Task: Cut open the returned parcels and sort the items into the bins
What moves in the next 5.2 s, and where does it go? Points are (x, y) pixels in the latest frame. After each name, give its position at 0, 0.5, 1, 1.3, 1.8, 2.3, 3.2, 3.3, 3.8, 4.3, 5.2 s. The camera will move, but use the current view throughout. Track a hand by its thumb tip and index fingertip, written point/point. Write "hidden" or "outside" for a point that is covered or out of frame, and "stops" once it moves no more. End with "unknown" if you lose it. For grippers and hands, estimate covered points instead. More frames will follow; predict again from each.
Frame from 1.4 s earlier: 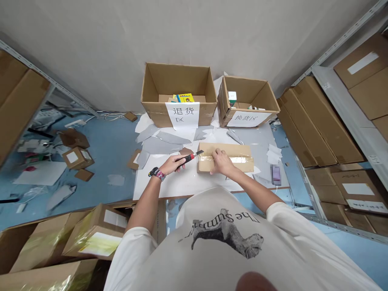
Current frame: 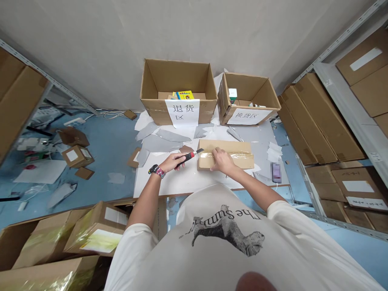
small taped cardboard parcel: (226, 155) (225, 156) (226, 157) (224, 157) (224, 153) (225, 151) (224, 150) (226, 149) (226, 152) (224, 164) (215, 155)
red and black utility knife: (189, 156) (190, 157) (188, 156) (187, 160) (172, 159) (192, 160) (177, 141) (198, 141) (257, 138) (251, 155) (241, 155)
left hand: (188, 157)/(190, 155) (189, 158)/(191, 155) (189, 157)/(191, 155) (189, 161)/(192, 163) (167, 161)/(172, 158) (188, 164)/(191, 157) (178, 143)/(182, 142) (196, 143)/(193, 137) (199, 153)/(191, 145) (202, 164)/(196, 158) (202, 166)/(195, 164)
right hand: (212, 169)/(213, 157) (212, 170)/(212, 157) (212, 172)/(212, 158) (210, 166)/(212, 159) (212, 152)/(211, 140) (212, 149)/(210, 140) (209, 144)/(206, 145) (207, 143)/(204, 139) (251, 139)/(249, 140) (246, 158)/(246, 160) (236, 158)/(238, 160)

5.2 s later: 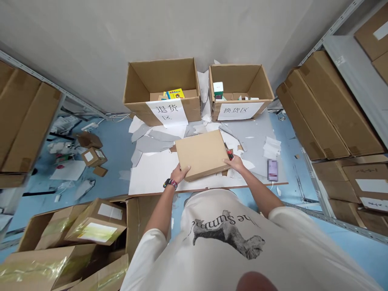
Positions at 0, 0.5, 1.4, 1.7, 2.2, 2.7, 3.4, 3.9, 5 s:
red and black utility knife: (230, 154) (230, 173) (192, 157) (188, 156) (188, 156) (196, 154) (215, 149) (190, 150) (214, 145)
left hand: (188, 166)/(184, 164) (185, 172)/(180, 165) (185, 169)/(180, 148) stops
right hand: (223, 158)/(227, 159) (223, 173)/(225, 173) (199, 158)/(190, 156) (195, 155)/(185, 156) (193, 155)/(184, 156) (204, 152)/(192, 153) (223, 151)/(211, 148) (197, 151)/(187, 151) (220, 146)/(210, 145)

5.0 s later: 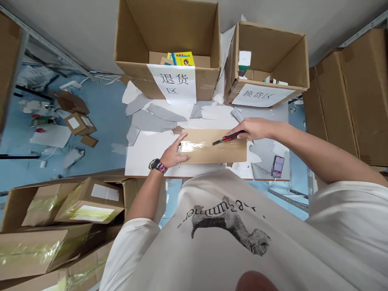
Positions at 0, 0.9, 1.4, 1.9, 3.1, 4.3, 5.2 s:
red and black utility knife: (230, 137) (273, 140) (208, 139) hidden (230, 124) hidden (255, 151)
left hand: (190, 157)/(186, 133) (190, 154)/(185, 131) (212, 149)/(212, 141) unknown
right hand: (237, 139)/(226, 136) (283, 149)/(270, 139) (211, 162)/(211, 140) (225, 164)/(224, 146) (228, 151)/(234, 137) unknown

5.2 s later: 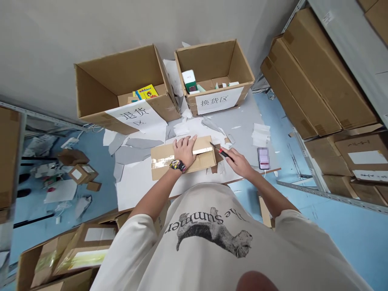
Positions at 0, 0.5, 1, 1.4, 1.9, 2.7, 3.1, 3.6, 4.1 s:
red and black utility knife: (224, 154) (220, 152) (208, 141) (128, 183) (142, 169) (150, 167) (147, 166) (125, 176) (151, 175)
left hand: (196, 154)/(195, 136) (195, 151)/(197, 141) (192, 150)/(188, 135) (125, 184)/(129, 179) (140, 174)/(146, 165) (145, 172)/(153, 166) (144, 171)/(150, 168) (120, 177)/(130, 169) (146, 181)/(151, 170)
right hand: (226, 157)/(220, 147) (226, 157)/(218, 149) (202, 156)/(199, 139) (179, 176)/(170, 162) (174, 174)/(170, 158) (179, 177)/(175, 164) (175, 173)/(175, 164) (175, 160)/(172, 147) (175, 159)/(170, 149)

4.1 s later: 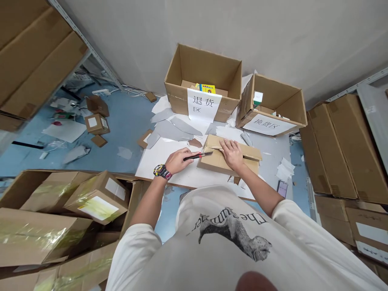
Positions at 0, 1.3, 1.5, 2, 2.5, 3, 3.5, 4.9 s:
small taped cardboard parcel: (230, 157) (234, 158) (232, 160) (232, 159) (232, 156) (230, 154) (233, 152) (233, 145)
red and black utility knife: (196, 156) (187, 157) stops
left hand: (193, 158)/(199, 151) (217, 150)/(219, 153) (224, 161)/(223, 163) (215, 157)/(209, 155) (204, 171)/(215, 145) (207, 163)/(205, 163) (206, 165)/(210, 162) (209, 155)/(208, 155)
right hand: (220, 153)/(219, 142) (234, 167)/(235, 160) (231, 178)/(227, 173) (236, 171)/(241, 165) (243, 159)/(249, 140) (245, 145)/(245, 142) (225, 161)/(221, 156) (243, 147)/(248, 138)

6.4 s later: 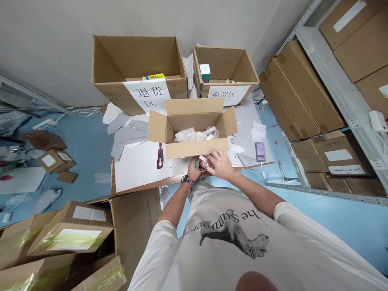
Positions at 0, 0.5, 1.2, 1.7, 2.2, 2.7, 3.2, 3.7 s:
small taped cardboard parcel: (194, 129) (193, 126) (189, 104) stops
green product carton: (201, 164) (200, 164) (200, 158) (197, 158) (196, 159) (196, 156) (202, 150) (202, 150)
pink bottle: hidden (203, 162) (203, 156) (199, 157) (199, 157) (206, 139) (194, 133) (194, 132)
left hand: (208, 167)/(201, 157) (204, 168)/(198, 159) (204, 162)/(198, 154) (202, 162)/(198, 155) (201, 161)/(198, 153) (198, 159)/(193, 148) (194, 148)/(194, 139) (192, 144)/(191, 136)
right hand: (205, 164)/(206, 159) (213, 144)/(208, 134) (207, 130)/(200, 115) (199, 159)/(197, 151) (200, 160)/(198, 154) (214, 133)/(214, 123) (200, 118)/(195, 109) (201, 116)/(194, 114)

